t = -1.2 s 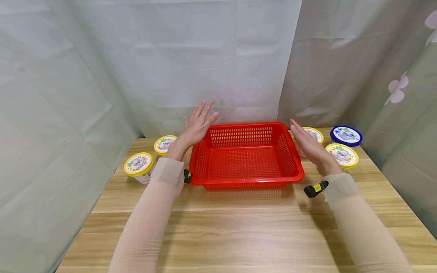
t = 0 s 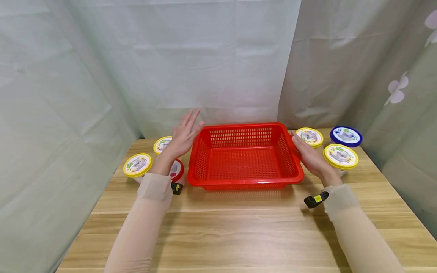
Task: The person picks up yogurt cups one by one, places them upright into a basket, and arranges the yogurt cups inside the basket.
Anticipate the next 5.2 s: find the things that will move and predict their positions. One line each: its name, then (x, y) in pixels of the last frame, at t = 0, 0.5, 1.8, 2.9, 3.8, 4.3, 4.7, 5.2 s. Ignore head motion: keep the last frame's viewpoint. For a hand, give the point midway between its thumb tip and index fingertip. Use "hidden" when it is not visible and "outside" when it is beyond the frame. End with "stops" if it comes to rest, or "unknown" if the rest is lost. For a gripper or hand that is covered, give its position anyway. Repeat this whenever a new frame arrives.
right hand: (286, 134) (286, 138) (285, 142) (283, 145) (282, 146) stops

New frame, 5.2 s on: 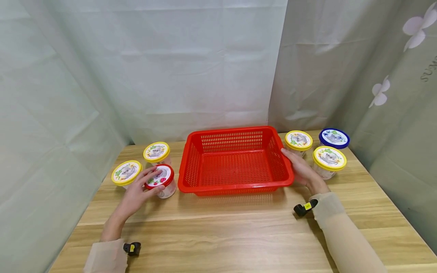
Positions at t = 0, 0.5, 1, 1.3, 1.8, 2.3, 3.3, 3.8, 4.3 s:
yogurt cup with red lid: (161, 180) (161, 175) (159, 168) (159, 165) (160, 156) (163, 151) (173, 143) (179, 139) (186, 136)
left hand: (154, 180) (153, 174) (152, 168) (151, 164) (152, 157) (155, 151) (165, 143) (171, 138) (178, 134)

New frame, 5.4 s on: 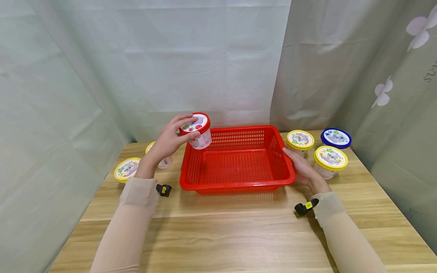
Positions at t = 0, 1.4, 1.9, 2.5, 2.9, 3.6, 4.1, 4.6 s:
yogurt cup with red lid: (197, 130) (210, 127) (214, 126) (221, 127) (222, 128) (231, 129) (238, 129) (244, 130)
left hand: (190, 127) (205, 123) (209, 123) (216, 123) (218, 124) (227, 125) (234, 125) (240, 126)

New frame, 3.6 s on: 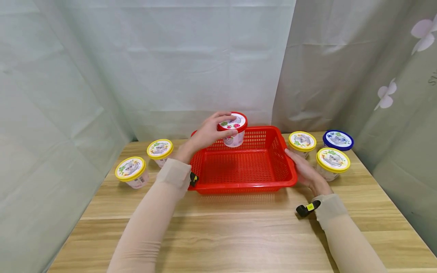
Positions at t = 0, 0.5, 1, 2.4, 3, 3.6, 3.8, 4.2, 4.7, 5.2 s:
yogurt cup with red lid: (233, 129) (239, 130) (246, 130) (258, 143) (260, 148) stops
left hand: (229, 125) (236, 125) (242, 126) (256, 139) (259, 145) stops

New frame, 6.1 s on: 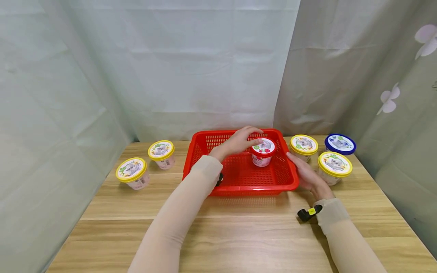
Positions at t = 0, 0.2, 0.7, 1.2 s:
left hand: (255, 138) (254, 135) (252, 127) (243, 117)

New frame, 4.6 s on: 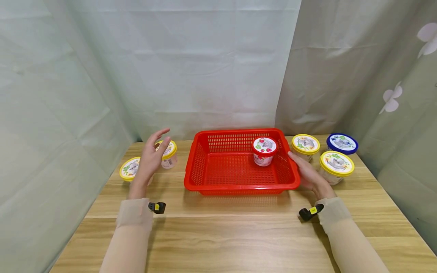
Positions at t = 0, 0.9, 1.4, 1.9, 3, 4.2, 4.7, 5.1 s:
left hand: (162, 134) (145, 143) (138, 150) (134, 159) (131, 167) stops

